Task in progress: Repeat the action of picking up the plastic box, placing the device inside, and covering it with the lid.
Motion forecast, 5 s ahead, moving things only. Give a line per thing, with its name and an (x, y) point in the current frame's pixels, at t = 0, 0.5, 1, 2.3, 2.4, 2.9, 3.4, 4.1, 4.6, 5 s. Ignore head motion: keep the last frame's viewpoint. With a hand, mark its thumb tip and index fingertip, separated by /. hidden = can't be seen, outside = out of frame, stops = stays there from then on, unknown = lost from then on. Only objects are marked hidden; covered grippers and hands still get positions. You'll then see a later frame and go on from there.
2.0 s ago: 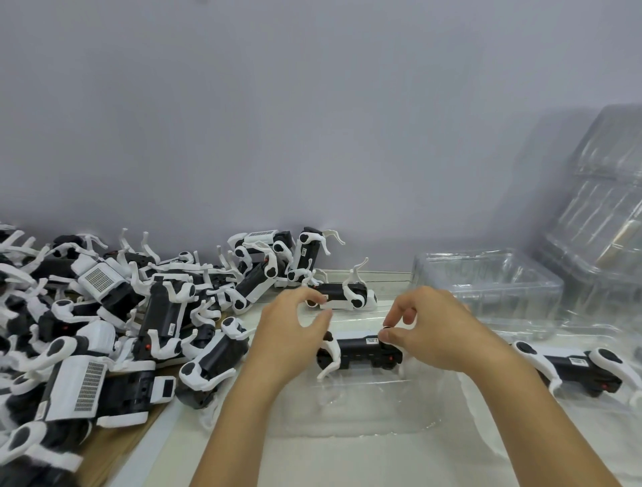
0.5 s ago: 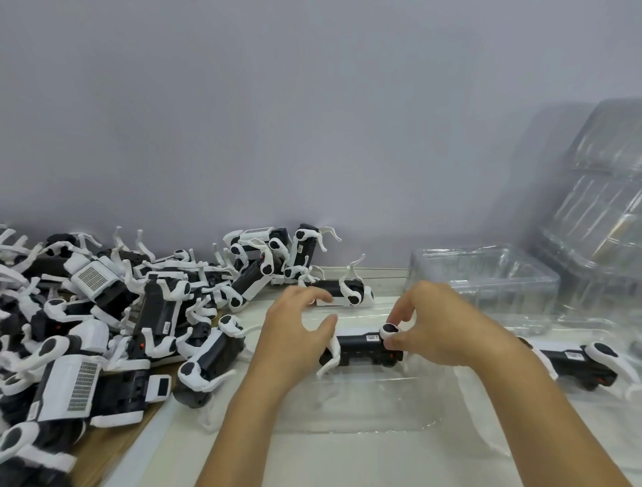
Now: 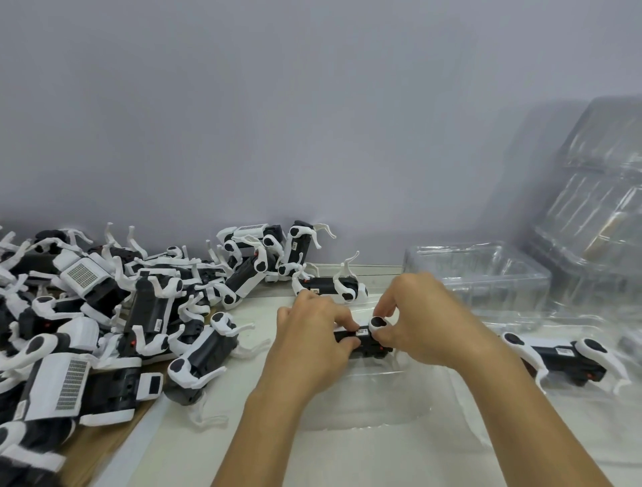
black and white robot dog: (356, 342) (354, 342) (353, 343) (352, 336) (352, 322) (352, 287) (345, 280) (322, 244) (289, 248) (290, 249)
clear plastic tray: (353, 376) (349, 374) (348, 374) (350, 351) (351, 328) (354, 298) (350, 292) (329, 260) (282, 259) (287, 261)
left hand: (362, 332)/(360, 324) (352, 327)/(360, 317) (350, 326)/(355, 306) (376, 380)/(357, 316) (376, 370)/(358, 302) (376, 348)/(356, 284) (367, 341)/(345, 285) (327, 264)/(318, 245) (237, 251)/(299, 256) (242, 257)/(310, 261)
right hand: (371, 322)/(372, 315) (365, 322)/(376, 317) (365, 323)/(375, 318) (365, 309)/(362, 281) (370, 284)/(368, 265) (392, 244)/(384, 230) (401, 241)/(394, 224) (436, 234)/(418, 218) (310, 290)/(308, 255) (316, 302)/(306, 263)

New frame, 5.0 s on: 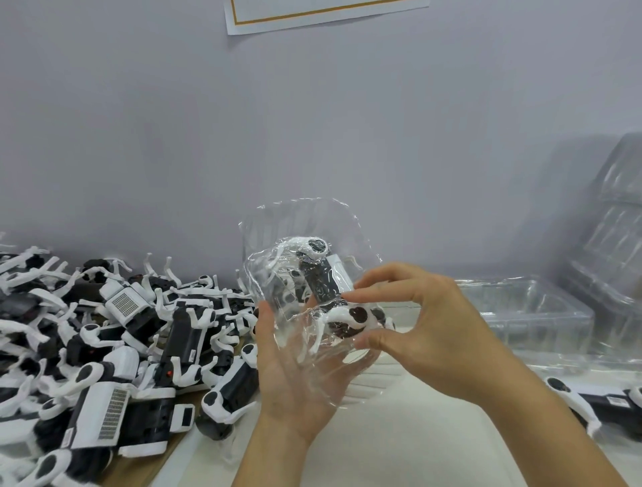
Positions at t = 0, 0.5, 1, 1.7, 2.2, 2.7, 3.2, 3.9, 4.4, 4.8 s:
black and white robot dog: (323, 286) (332, 288) (337, 291) (356, 309) (369, 328) (395, 393) (404, 394) (433, 410) (471, 408) (544, 411)
clear plastic tray: (319, 296) (327, 296) (332, 299) (345, 309) (374, 334) (399, 414) (405, 416) (439, 427) (477, 429) (556, 435)
left hand: (278, 294)/(339, 296) (293, 292)/(351, 298) (293, 297)/(344, 299) (313, 313)/(355, 303) (368, 341)/(365, 322) (430, 476)/(398, 336) (347, 364)/(329, 362) (358, 355)/(345, 381) (393, 357)/(381, 385) (465, 376)/(448, 382)
right hand: (349, 340)/(340, 301) (350, 350)/(342, 295) (339, 342)/(337, 317) (351, 290)/(357, 257) (480, 230)/(464, 212) (480, 229)/(464, 215) (464, 248)/(448, 233) (467, 260)/(455, 237) (467, 265)/(454, 242) (501, 286)/(485, 261)

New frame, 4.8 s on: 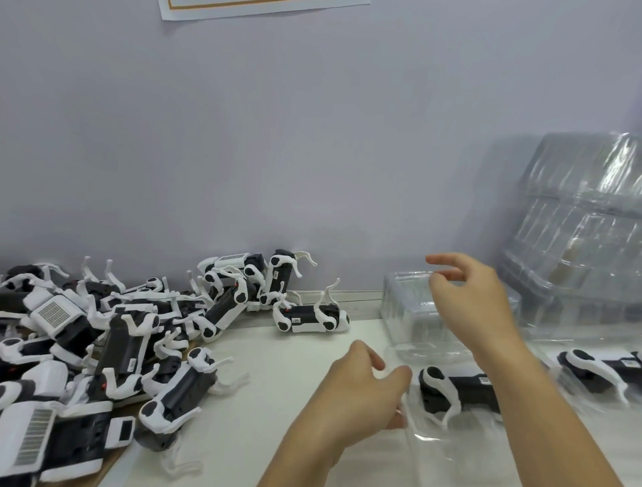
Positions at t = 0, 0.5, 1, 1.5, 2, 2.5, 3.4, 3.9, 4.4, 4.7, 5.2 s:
black and white robot dog: (469, 392) (528, 385) (513, 387) stops
clear plastic tray: (476, 414) (532, 405) (487, 401) stops
stack of clear plastic trays: (449, 314) (449, 314) (449, 313) (370, 309) (371, 312) (383, 307) (404, 299) (414, 312) stops
clear plastic tray: hidden hidden hidden hidden hidden hidden (418, 232) (369, 251) (309, 321) (307, 332) (308, 357)
left hand: (405, 364)/(391, 372) (428, 393)/(441, 364) (353, 361)/(377, 353) (344, 325)/(356, 342) (349, 342)/(358, 348) (356, 337)/(370, 343) (365, 329)/(377, 343) (306, 267)/(338, 285) (255, 328)/(257, 318) (253, 327)/(263, 321) (258, 332)/(262, 348)
right hand: (438, 277)/(425, 254) (419, 305)/(411, 293) (420, 312)/(414, 298) (367, 286)/(366, 277) (358, 285)/(366, 285) (376, 278)/(379, 279) (441, 224)/(444, 210) (414, 244)/(407, 232) (359, 304)/(347, 300) (359, 289)/(362, 236) (370, 311)/(352, 295)

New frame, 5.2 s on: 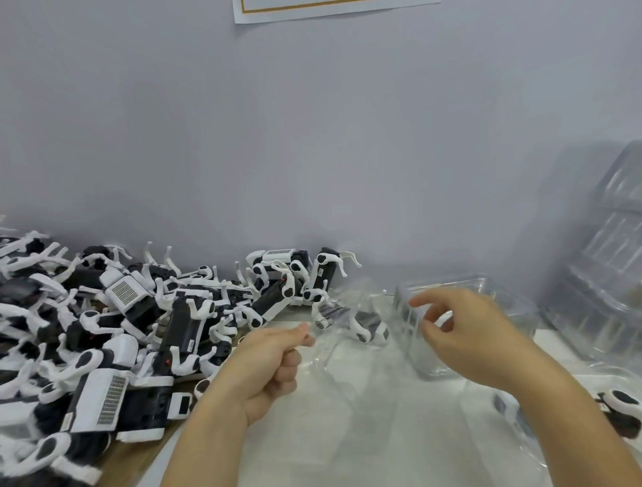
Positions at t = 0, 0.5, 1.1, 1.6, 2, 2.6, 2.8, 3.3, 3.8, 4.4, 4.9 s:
clear plastic tray: (356, 356) (367, 383) (363, 387) (374, 418) stops
black and white robot dog: (350, 320) (350, 320) (350, 320) (350, 320) (350, 320) (360, 322) (361, 309) (357, 263) (379, 282) (395, 296) (379, 329)
left hand: (308, 327)/(311, 343) (300, 311)/(320, 332) (326, 323)/(335, 306) (328, 344)/(337, 325) (344, 328)/(339, 308) (357, 312)/(362, 320) (349, 299)/(348, 309) (327, 262)/(337, 267) (333, 292)/(344, 299) (303, 330)/(327, 319) (305, 362)/(314, 336)
right hand: (422, 317)/(403, 299) (393, 327)/(392, 299) (410, 351)/(415, 321) (422, 354)/(422, 335) (427, 347)/(425, 326) (424, 324)/(421, 309) (422, 322)/(419, 308) (363, 310)/(384, 248) (366, 307)/(375, 279) (378, 304)/(393, 287) (360, 349)/(356, 322)

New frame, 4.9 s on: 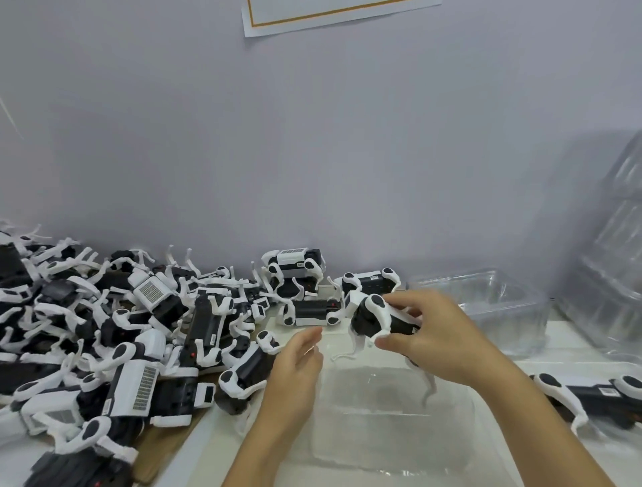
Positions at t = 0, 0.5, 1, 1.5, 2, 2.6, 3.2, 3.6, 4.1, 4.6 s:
clear plastic tray: (391, 408) (384, 410) (384, 404) (384, 403) (384, 401) (383, 399) (382, 400) (381, 400) stops
black and white robot dog: (389, 319) (367, 356) (370, 353) (371, 355) (371, 358) (372, 363) (371, 367) (371, 368) (375, 374) (374, 375)
left hand: (320, 353)/(328, 329) (315, 353)/(338, 329) (332, 329)/(341, 328) (336, 328)/(343, 329) (335, 333)/(340, 328) (335, 344)/(338, 330) (331, 349)/(335, 324) (353, 346)/(348, 346) (353, 344)/(342, 354) (358, 344)/(345, 355)
right hand: (371, 338)/(366, 312) (359, 368)/(347, 337) (359, 370)/(344, 348) (360, 371)/(344, 339) (362, 372)/(346, 343) (364, 373)/(352, 345) (363, 375)/(352, 338) (364, 374)/(350, 343) (396, 360)/(406, 356) (391, 373)/(401, 355)

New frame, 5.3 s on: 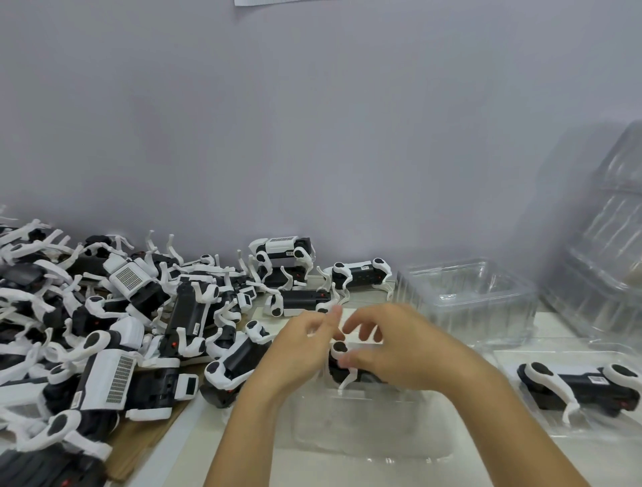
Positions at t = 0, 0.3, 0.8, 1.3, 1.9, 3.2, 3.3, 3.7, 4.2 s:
left hand: (341, 299)/(345, 338) (313, 295)/(335, 312) (320, 322)/(337, 313) (325, 317)/(338, 313) (337, 323)/(338, 314) (321, 323)/(330, 308) (350, 322)/(351, 304) (402, 387)/(377, 353) (400, 418)/(387, 346)
right hand: (333, 355)/(340, 331) (326, 353)/(329, 338) (327, 348)/(330, 342) (369, 337)/(364, 331) (396, 348)/(405, 350) (407, 327)/(409, 313) (402, 334)/(405, 315) (396, 334)/(401, 315) (396, 324)/(398, 310)

